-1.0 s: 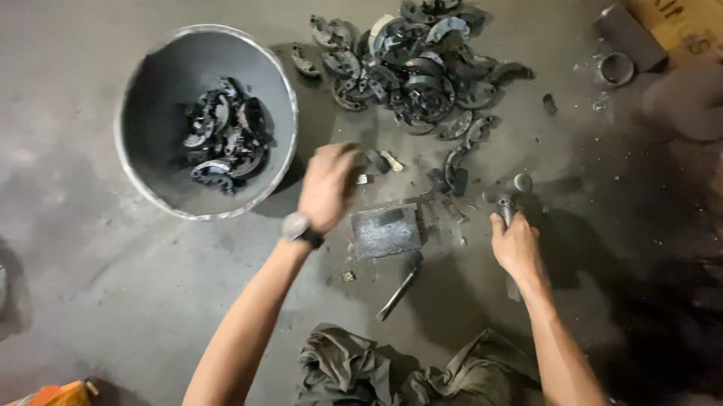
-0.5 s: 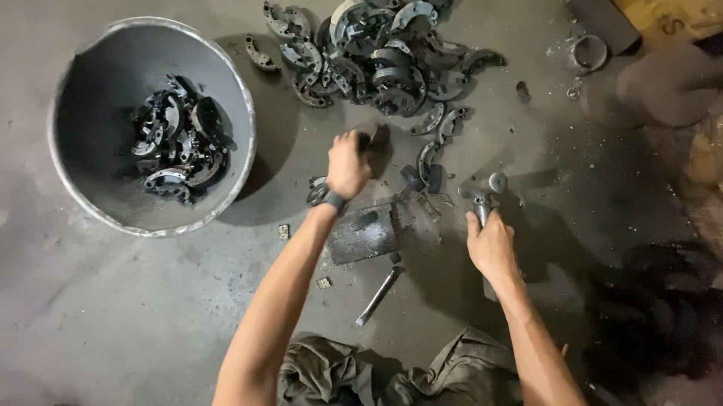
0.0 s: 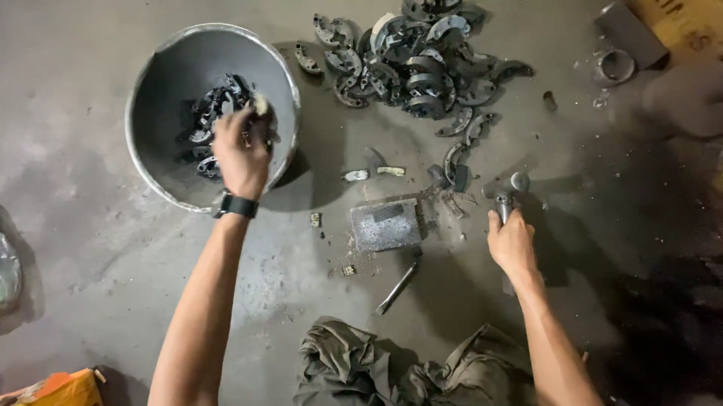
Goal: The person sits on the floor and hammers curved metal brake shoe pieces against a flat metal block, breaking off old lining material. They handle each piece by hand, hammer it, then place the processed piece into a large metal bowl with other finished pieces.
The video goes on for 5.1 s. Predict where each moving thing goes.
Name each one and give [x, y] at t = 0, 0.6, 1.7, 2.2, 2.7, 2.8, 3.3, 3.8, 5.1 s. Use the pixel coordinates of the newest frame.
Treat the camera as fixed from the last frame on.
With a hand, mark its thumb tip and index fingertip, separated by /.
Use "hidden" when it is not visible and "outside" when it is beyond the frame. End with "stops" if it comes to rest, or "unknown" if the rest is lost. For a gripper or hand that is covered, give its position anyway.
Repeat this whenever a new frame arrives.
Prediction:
metal hammer: [504, 205] [499, 206] [505, 208] [503, 206] [422, 224] [437, 198] [419, 227] [409, 214] [409, 245]
curved metal brake shoe: [259, 116] [257, 99] stops
curved brake shoe with dark lining: hidden hidden [391, 119] [383, 105] [378, 219] [370, 219] [374, 223] [385, 230] [378, 234]
left hand: [257, 128]/[251, 111] [421, 114]/[426, 85] [391, 124]/[379, 110] [378, 111]/[383, 119] [347, 225]/[355, 233] [345, 231]/[353, 237] [368, 231]/[366, 214] [373, 235]/[367, 224] [373, 235]/[366, 229]
right hand: [490, 213]/[505, 218] [486, 214]/[503, 218] [492, 216]/[504, 225] [489, 214]/[501, 225] [417, 236]/[418, 243] [422, 206]/[434, 206] [413, 240]/[426, 232] [404, 229]/[418, 232] [411, 249]/[416, 226]

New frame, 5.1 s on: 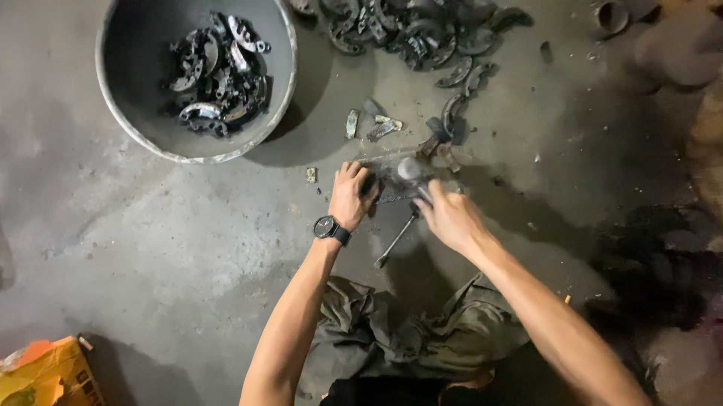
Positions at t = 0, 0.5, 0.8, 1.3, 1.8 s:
metal hammer: [421, 191] [428, 192] [529, 189] [461, 184] [439, 193]
left hand: [376, 185]/[369, 178] [377, 189]/[369, 181] [376, 190]/[370, 179] [380, 195]/[376, 181] [382, 202]/[378, 186]
right hand: [424, 194]/[428, 170] [429, 181]/[432, 173] [490, 192]/[488, 189] [453, 202]/[456, 200] [435, 210]/[445, 211]

